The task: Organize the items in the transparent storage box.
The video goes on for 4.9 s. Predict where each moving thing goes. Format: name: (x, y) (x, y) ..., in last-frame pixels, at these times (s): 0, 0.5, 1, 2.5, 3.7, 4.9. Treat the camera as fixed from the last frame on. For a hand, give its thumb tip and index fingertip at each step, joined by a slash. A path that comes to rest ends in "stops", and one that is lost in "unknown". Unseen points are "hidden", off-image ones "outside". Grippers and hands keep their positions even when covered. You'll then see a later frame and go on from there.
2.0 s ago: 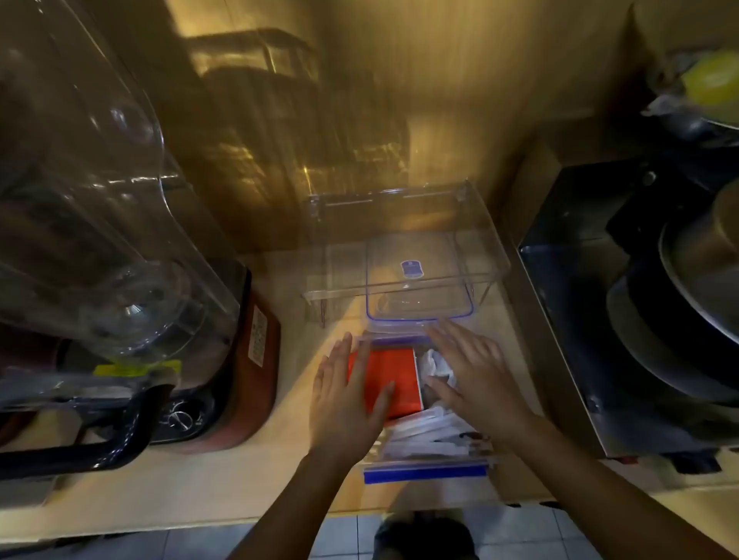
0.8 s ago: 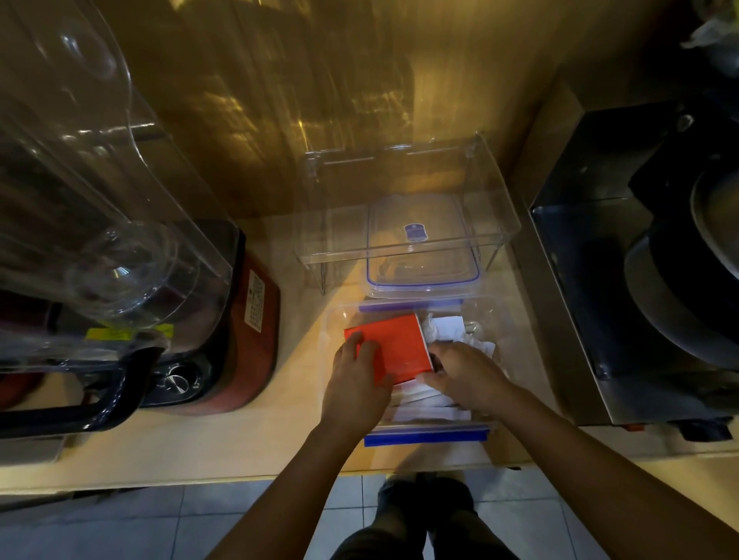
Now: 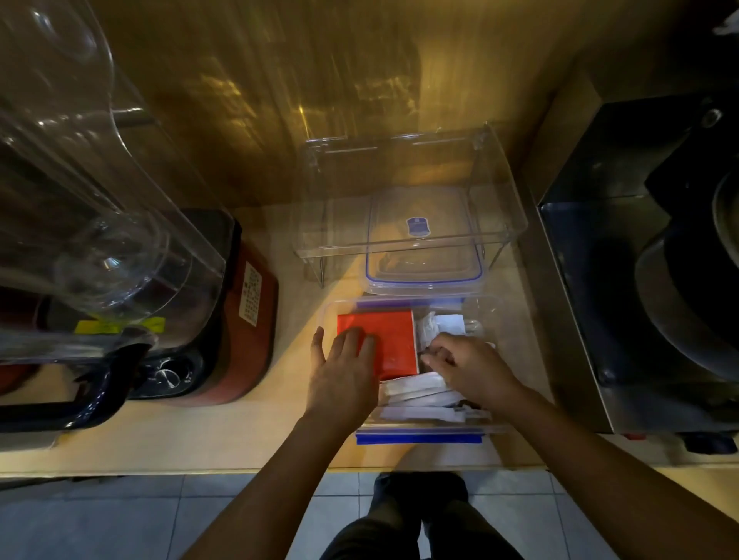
small round white cup: hidden hidden (459, 351) (435, 387) (428, 359) (428, 359)
left hand: (382, 373)/(376, 335) (400, 372)/(394, 328) (402, 372)/(395, 326) (400, 403)/(401, 397) (385, 404)/(402, 384) (387, 402)/(409, 374)
right hand: (423, 352)/(426, 351) (441, 328)/(446, 341) (470, 375)/(461, 368) (430, 386)/(423, 364) (426, 411)/(428, 399) (442, 400)/(427, 390)

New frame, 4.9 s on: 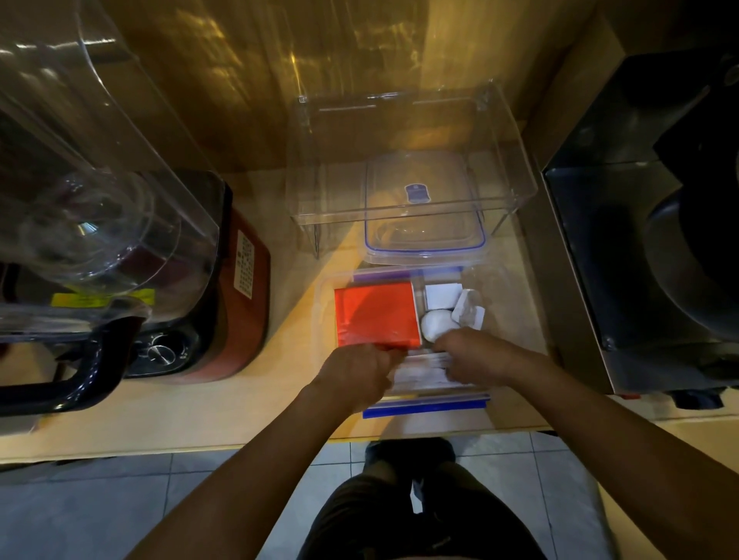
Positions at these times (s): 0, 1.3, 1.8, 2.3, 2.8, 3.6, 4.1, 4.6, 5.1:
left hand: (391, 373)/(412, 345) (406, 369)/(417, 349) (402, 363)/(417, 355) (401, 365)/(417, 353) (418, 379)/(418, 361) (407, 381)/(418, 354) (404, 377)/(415, 353) (406, 372)/(413, 356) (439, 342)/(438, 320)
right hand: (444, 369)/(428, 360) (454, 361)/(433, 365) (466, 357)/(454, 341) (476, 379)/(456, 366) (459, 366)/(455, 370) (447, 360)/(438, 365) (460, 376)/(436, 370) (453, 372)/(450, 374) (457, 344)/(452, 307)

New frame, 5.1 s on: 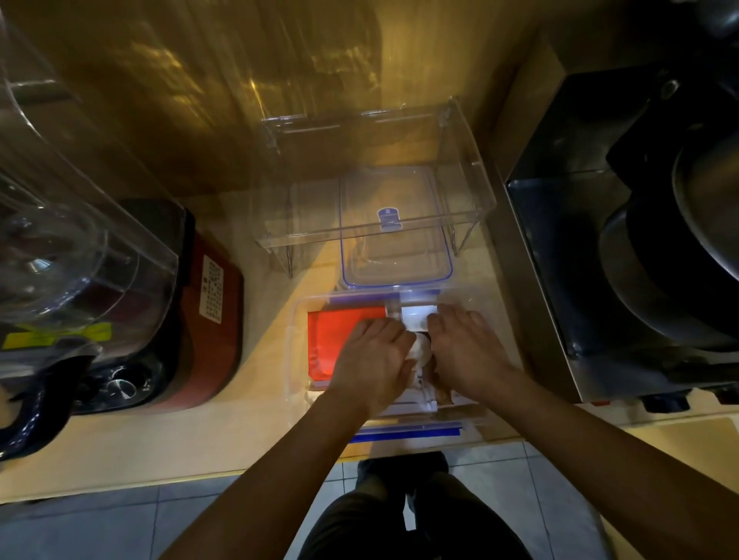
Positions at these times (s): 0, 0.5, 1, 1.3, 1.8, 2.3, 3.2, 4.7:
brown and white sachet: hidden hidden hidden hidden hidden hidden (420, 341) (446, 362)
left hand: (411, 358)/(410, 335) (416, 359)/(417, 319) (402, 365)/(387, 305) (401, 366)/(387, 308) (402, 366)/(388, 310) (402, 366)/(388, 308) (423, 347)/(431, 342) (416, 359)/(428, 345)
right hand: (430, 358)/(425, 321) (414, 342)/(412, 315) (426, 341)/(419, 320) (417, 357)/(418, 314) (437, 353)/(420, 323) (434, 350)/(422, 328) (423, 320)/(428, 325) (442, 339)/(439, 343)

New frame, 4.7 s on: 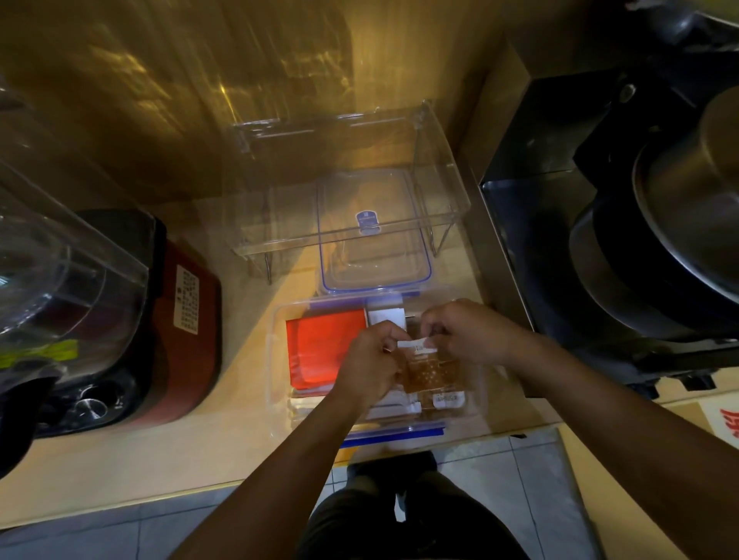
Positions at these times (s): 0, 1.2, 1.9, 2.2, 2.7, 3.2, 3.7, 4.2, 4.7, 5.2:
brown and white sachet: (425, 365) (367, 327) (383, 332) (398, 350) (437, 387) stops
left hand: (398, 362)/(409, 348) (352, 321)/(356, 320) (380, 323)/(377, 320) (391, 347)/(389, 332) (415, 366)/(420, 362) (376, 340)/(376, 335) (384, 371)/(375, 315) (375, 375)/(377, 316) stops
right hand: (423, 340)/(420, 345) (414, 330)/(408, 334) (389, 337)/(390, 337) (406, 337)/(398, 330) (432, 366)/(432, 360) (423, 368)/(411, 356) (428, 377)/(416, 358) (424, 376)/(418, 357) (381, 363)/(399, 341) (377, 351)/(387, 343)

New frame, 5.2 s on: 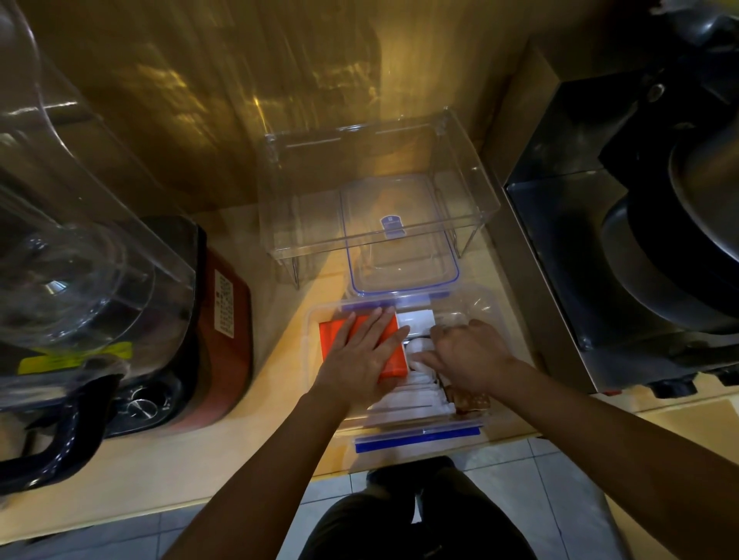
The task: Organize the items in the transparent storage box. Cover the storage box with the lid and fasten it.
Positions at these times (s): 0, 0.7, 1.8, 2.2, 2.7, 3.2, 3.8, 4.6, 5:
clear lid with blue rim: (396, 230) (395, 231) (390, 225) (422, 257) (426, 352) (417, 352) (406, 341) (396, 320) (397, 318)
clear storage box with blue latches: (409, 367) (409, 367) (409, 367) (409, 367) (409, 367) (409, 367) (409, 367) (399, 337) (400, 336)
left hand: (406, 377)/(408, 319) (356, 258)/(327, 264) (367, 258)/(356, 281) (409, 294)/(414, 322) (315, 327)/(323, 341) (321, 366)/(322, 376) (312, 369)/(320, 369) (313, 353)/(316, 350) (317, 348)/(314, 341)
right hand: (409, 352)/(417, 344) (436, 257)/(447, 269) (462, 245)/(460, 239) (499, 266)/(507, 264) (515, 297)/(513, 277) (484, 293)/(495, 260) (489, 322)/(488, 292) (466, 292)/(473, 266) (470, 294)/(468, 276)

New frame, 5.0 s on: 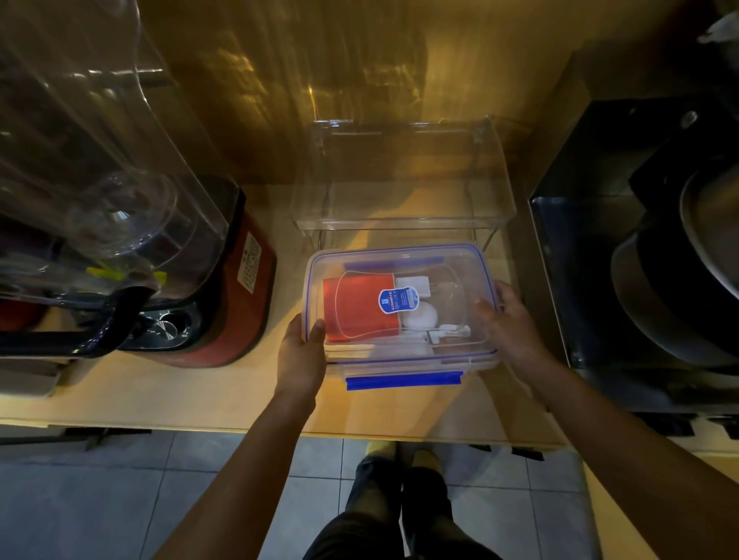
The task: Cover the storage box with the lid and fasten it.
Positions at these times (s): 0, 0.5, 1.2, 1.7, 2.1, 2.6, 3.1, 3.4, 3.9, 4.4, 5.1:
clear lid with blue rim: (400, 304) (400, 308) (394, 322) stops
left hand: (320, 315)/(320, 309) (330, 320)/(296, 299) (328, 288)/(313, 258) (362, 302)/(354, 261) (363, 303)/(355, 262) (364, 302)/(357, 264) (392, 399)/(400, 362) (372, 394)/(411, 359) (368, 396)/(416, 361) (387, 388)/(428, 372) (388, 389)/(425, 381)
right hand: (473, 293)/(476, 278) (472, 292)/(472, 286) (464, 292)/(466, 301) (453, 262)/(449, 272) (422, 264)/(425, 261) (403, 268)/(410, 256) (404, 269)/(407, 252) (404, 267)/(408, 250) (402, 267)/(407, 254) (394, 266)/(403, 256) (396, 265)/(404, 258)

